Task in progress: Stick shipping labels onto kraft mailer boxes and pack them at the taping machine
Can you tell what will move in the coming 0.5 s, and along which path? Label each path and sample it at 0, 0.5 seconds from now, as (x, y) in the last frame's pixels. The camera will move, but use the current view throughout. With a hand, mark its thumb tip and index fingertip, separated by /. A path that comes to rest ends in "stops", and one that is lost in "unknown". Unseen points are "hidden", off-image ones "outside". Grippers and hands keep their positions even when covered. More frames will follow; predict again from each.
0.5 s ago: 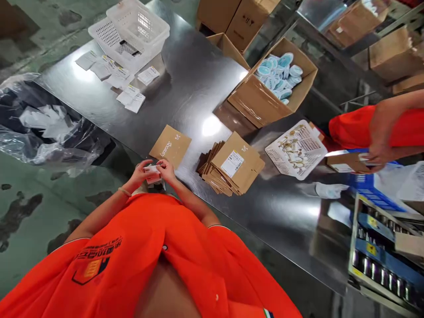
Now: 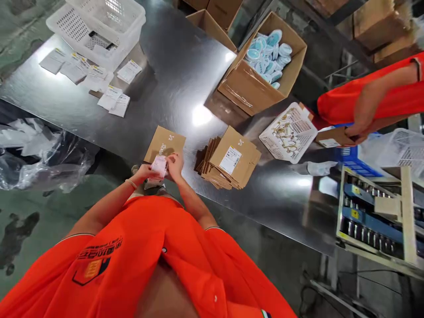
strip of shipping labels: (156, 173) (145, 179)
white shipping label: (160, 163) (162, 155)
left hand: (162, 174)/(158, 172) (145, 179)/(140, 184)
right hand: (166, 158)/(165, 159) (165, 150)/(170, 142)

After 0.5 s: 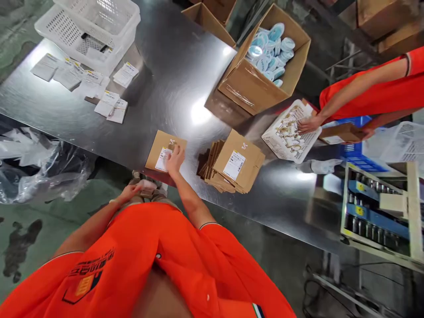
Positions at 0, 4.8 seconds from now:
strip of shipping labels: (147, 185) (118, 218)
white shipping label: (164, 159) (242, 166)
left hand: (147, 185)/(142, 190) (105, 203)/(107, 185)

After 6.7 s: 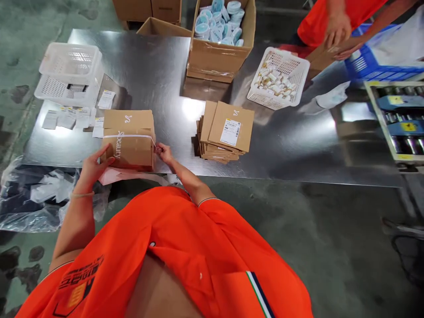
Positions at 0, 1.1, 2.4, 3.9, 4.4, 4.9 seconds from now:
white plastic strap: (131, 136) (133, 138) (137, 141) (100, 148) (55, 190) outside
strip of shipping labels: (119, 176) (110, 166) (117, 168) (105, 167) (42, 214) (53, 212)
left hand: (113, 158)/(108, 146) (120, 137)/(113, 128) (118, 138)/(117, 129) (76, 143)/(83, 145) outside/(11, 206) unknown

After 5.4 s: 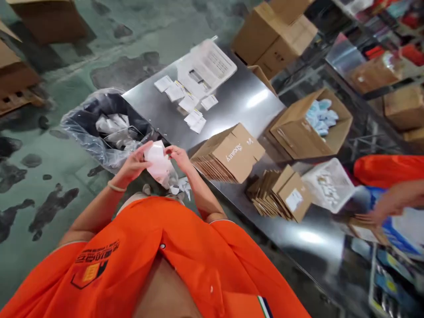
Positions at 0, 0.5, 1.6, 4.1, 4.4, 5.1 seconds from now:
strip of shipping labels: (158, 164) (186, 175) (198, 182) (226, 181) (225, 184) (225, 188)
flat kraft mailer box: hidden hidden hidden (233, 150) (233, 150) (302, 183)
white shipping label: hidden (190, 168) (234, 158) (305, 197) (305, 197) hidden
white shipping label: hidden hidden hidden (234, 156) (240, 154) (293, 185)
left hand: (154, 166)/(154, 146) (190, 153)/(185, 150) (194, 177)/(186, 179) (229, 195)/(221, 188) unknown
right hand: (160, 153)/(160, 153) (190, 170)/(191, 161) (233, 146)/(242, 139) (248, 147)/(247, 147) (229, 150)/(239, 140) (314, 197)/(315, 199)

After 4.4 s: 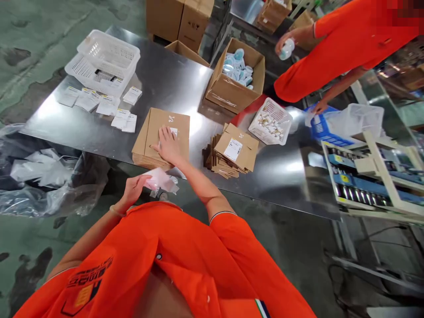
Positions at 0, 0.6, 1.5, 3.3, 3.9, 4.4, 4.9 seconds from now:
strip of shipping labels: (165, 172) (165, 177) (145, 185) (153, 175) (136, 173) (144, 176) (150, 170)
flat kraft mailer box: (162, 135) (236, 136) (238, 147) (238, 147) hidden hidden hidden
flat kraft mailer box: hidden (161, 136) (161, 136) (207, 135) (237, 145) stops
white shipping label: (170, 137) (232, 141) (234, 146) (234, 146) hidden hidden hidden
white shipping label: hidden hidden (141, 172) (205, 143) (235, 146) stops
white shipping label: hidden hidden hidden hidden hidden (140, 171) (159, 143)
right hand: (155, 138)/(161, 124) (248, 145)/(251, 145) (143, 175)/(146, 166) (220, 149)/(217, 147) (138, 186)/(143, 184) (145, 174)/(144, 174) (169, 132)/(168, 133)

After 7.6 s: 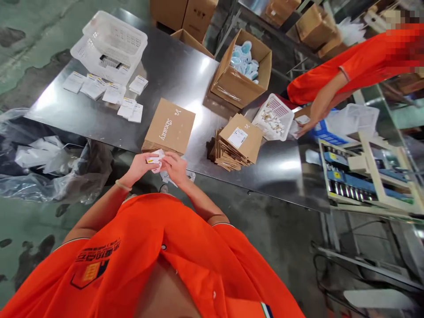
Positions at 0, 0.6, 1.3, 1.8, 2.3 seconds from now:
strip of shipping labels: (156, 163) (150, 170) (159, 157) (158, 160) (152, 168)
flat kraft mailer box: (170, 125) (170, 125) (176, 126) (243, 137) (243, 137)
white shipping label: (156, 157) (166, 135) (180, 135) (240, 137) (240, 137)
left hand: (162, 167)/(158, 158) (145, 168)/(142, 173) (161, 149)/(159, 138) (157, 161)/(153, 146) (153, 164)/(149, 154)
right hand: (162, 158)/(161, 160) (166, 126)/(173, 116) (196, 136)/(196, 137) (193, 150)/(197, 147) (151, 160)/(155, 159)

